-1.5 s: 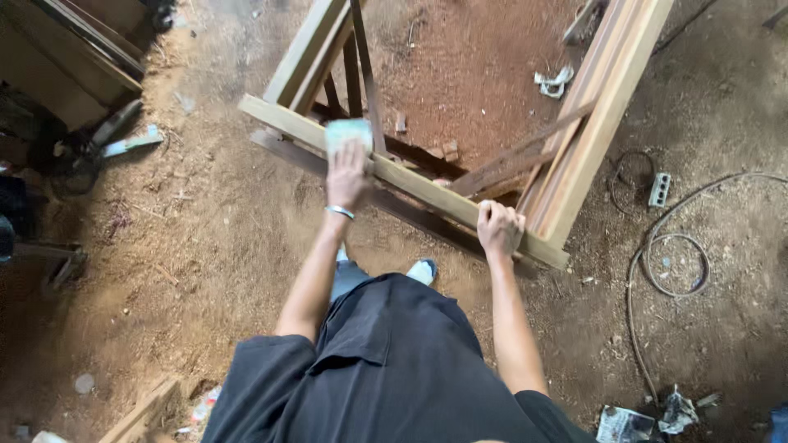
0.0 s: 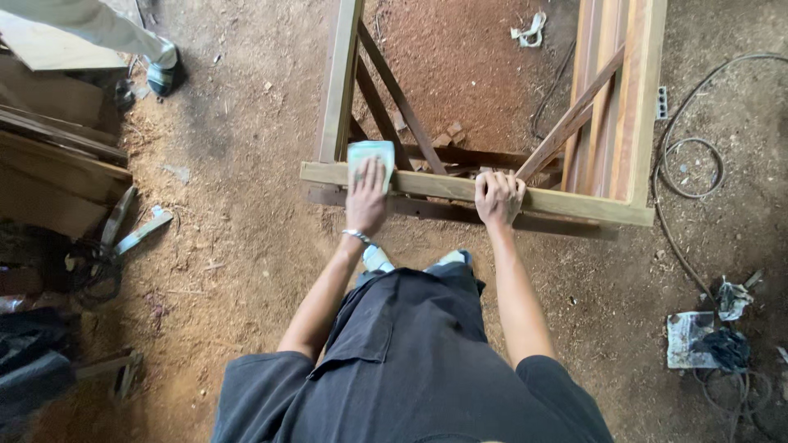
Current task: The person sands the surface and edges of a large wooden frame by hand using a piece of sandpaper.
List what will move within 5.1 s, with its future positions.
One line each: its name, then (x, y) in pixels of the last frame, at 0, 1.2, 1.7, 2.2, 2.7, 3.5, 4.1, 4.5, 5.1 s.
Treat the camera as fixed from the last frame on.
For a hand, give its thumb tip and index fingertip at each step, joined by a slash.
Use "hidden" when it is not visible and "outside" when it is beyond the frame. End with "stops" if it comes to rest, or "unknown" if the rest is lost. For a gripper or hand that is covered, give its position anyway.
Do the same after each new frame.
pale green sandpaper: (371, 160) (397, 143) (347, 117) (335, 118) (375, 124) (346, 111) (343, 126) (341, 125) (348, 129)
left hand: (380, 189)/(381, 162) (421, 163)/(409, 143) (365, 142)/(358, 116) (336, 149)/(343, 122) (372, 156)/(384, 130) (338, 146)/(354, 117) (364, 153)/(359, 126) (338, 147)/(335, 122) (338, 162)/(348, 131)
right hand: (483, 174)/(484, 177) (472, 163)/(474, 166) (458, 151)/(461, 154) (444, 144)/(452, 135) (422, 136)/(425, 133) (421, 132)/(421, 137) (416, 145)/(420, 148) (453, 141)/(452, 136) (465, 145)/(466, 151)

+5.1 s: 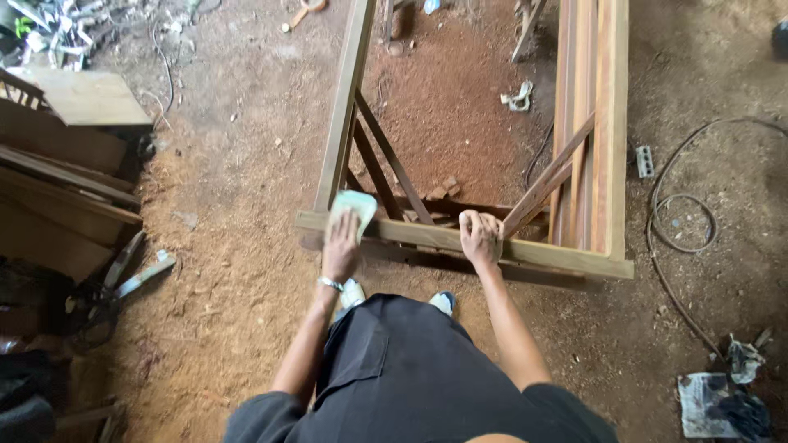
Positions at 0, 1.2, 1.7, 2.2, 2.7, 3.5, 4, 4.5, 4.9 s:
pale green sandpaper: (353, 209) (324, 209) (386, 219) (393, 227) (376, 234) (448, 235) (400, 233) (403, 245) (473, 256)
left hand: (346, 240)/(354, 211) (345, 233)/(339, 210) (398, 251)/(399, 223) (410, 251)/(410, 228) (401, 252)/(395, 231) (462, 259)/(459, 238) (419, 250)/(418, 228) (427, 258)/(418, 239) (485, 286)/(484, 262)
right hand: (463, 215)/(464, 218) (465, 215)/(468, 225) (463, 217)/(463, 228) (459, 224)/(462, 236) (558, 236)/(566, 228) (575, 237)/(595, 225) (574, 243)/(593, 231) stops

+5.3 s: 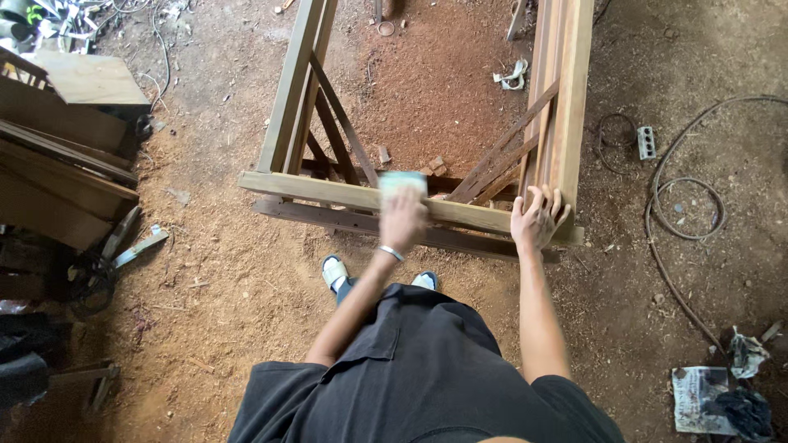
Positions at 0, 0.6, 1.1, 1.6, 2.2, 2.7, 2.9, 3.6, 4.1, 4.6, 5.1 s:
pale green sandpaper: (403, 188) (327, 176) (284, 142) (293, 118) (292, 104) (291, 106) (294, 86) (293, 97) (289, 102) (287, 100) (282, 70)
left hand: (417, 212)/(414, 195) (350, 193)/(341, 175) (306, 159)/(298, 141) (310, 137)/(304, 121) (302, 127)/(301, 107) (297, 131)/(300, 110) (299, 106)/(305, 86) (285, 120)/(302, 107) (276, 121)/(296, 109) (268, 115)/(289, 110) (268, 79)/(283, 81)
right hand: (520, 199)/(531, 190) (523, 192)/(534, 183) (418, 160)/(428, 144) (362, 133)/(372, 125) (355, 129)/(363, 123) (356, 124)/(366, 117) (359, 127)/(368, 125) (268, 140)/(286, 130) (257, 144)/(289, 134) (248, 141)/(287, 131) (262, 109)/(277, 122)

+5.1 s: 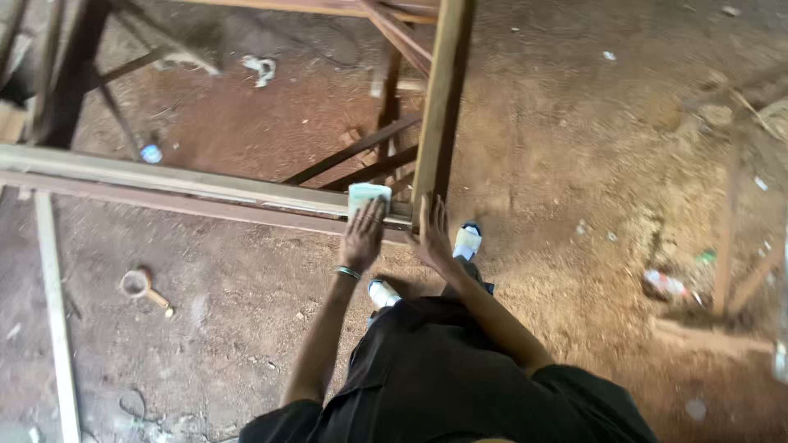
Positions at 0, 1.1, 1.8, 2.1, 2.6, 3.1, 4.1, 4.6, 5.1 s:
pale green sandpaper: (369, 201) (381, 196) (333, 197) (276, 191) (297, 184) (289, 191) (387, 196) (349, 180) (371, 189)
left hand: (379, 219)/(383, 195) (396, 216)/(395, 197) (347, 218)/(346, 198) (284, 216)/(291, 194) (308, 213)/(315, 192) (311, 213)/(303, 189) (399, 209)/(398, 195) (360, 196)/(361, 179) (396, 209)/(383, 183)
right hand: (403, 234)/(427, 196) (391, 230)/(425, 189) (379, 224)/(414, 196) (387, 227)/(424, 205) (385, 222)/(424, 199) (380, 228)/(421, 199) (396, 223)/(427, 190) (398, 222)/(433, 190) (403, 219)/(434, 187)

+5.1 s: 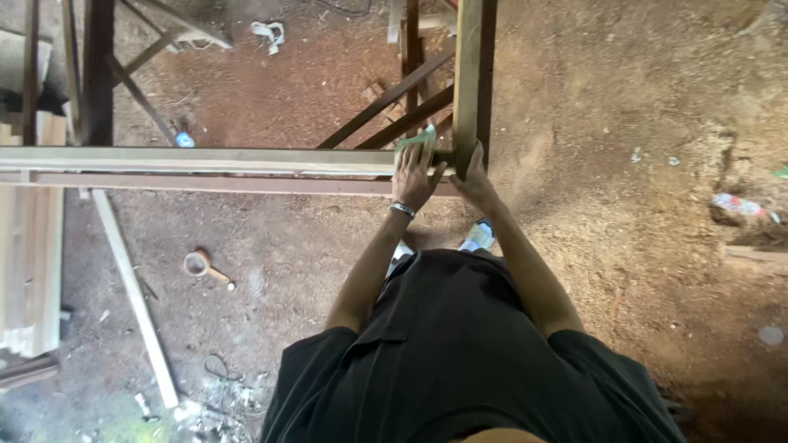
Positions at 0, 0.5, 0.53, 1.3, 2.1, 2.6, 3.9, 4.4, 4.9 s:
pale green sandpaper: (415, 145) (401, 152) (393, 150) (393, 146) (392, 158) (389, 168) (406, 178) (382, 159) (366, 146)
left hand: (442, 164)/(427, 138) (402, 177)/(413, 154) (402, 173)/(408, 150) (414, 171)/(409, 141) (392, 193)/(403, 162) (374, 187)/(400, 173) (415, 205)/(417, 176) (394, 169)/(397, 152) (378, 165)/(378, 143)
right hand: (449, 174)/(481, 136) (440, 181)/(477, 148) (442, 181)/(477, 149) (443, 179)/(476, 145) (452, 187)/(484, 160) (460, 187)/(486, 153) (432, 199)/(461, 168) (431, 185)/(459, 148) (428, 183)/(461, 142)

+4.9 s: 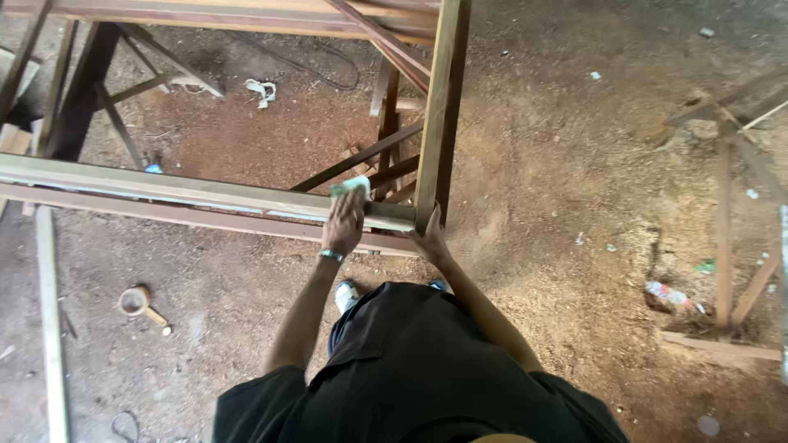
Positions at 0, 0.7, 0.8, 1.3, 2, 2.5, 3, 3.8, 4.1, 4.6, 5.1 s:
pale green sandpaper: (352, 191) (364, 189) (391, 197) (348, 197) (361, 211) (345, 203) (339, 196) (304, 185) (353, 196) (329, 194) (317, 200)
left hand: (361, 209)/(364, 190) (378, 212)/(378, 190) (398, 221)/(401, 196) (355, 214)/(356, 193) (362, 240)/(369, 217) (346, 228)/(353, 205) (350, 219)/(347, 196) (315, 207)/(314, 181) (356, 220)/(360, 195) (337, 214)/(335, 192) (321, 223)/(324, 201)
right hand: (405, 231)/(437, 199) (412, 226)/(443, 199) (409, 229)/(446, 200) (410, 236)/(446, 207) (457, 217)/(466, 220) (457, 208)/(468, 208) (458, 207)/(467, 210) (456, 201)/(473, 199) (454, 205)/(468, 204) (383, 192)/(398, 177) (374, 198)/(384, 189)

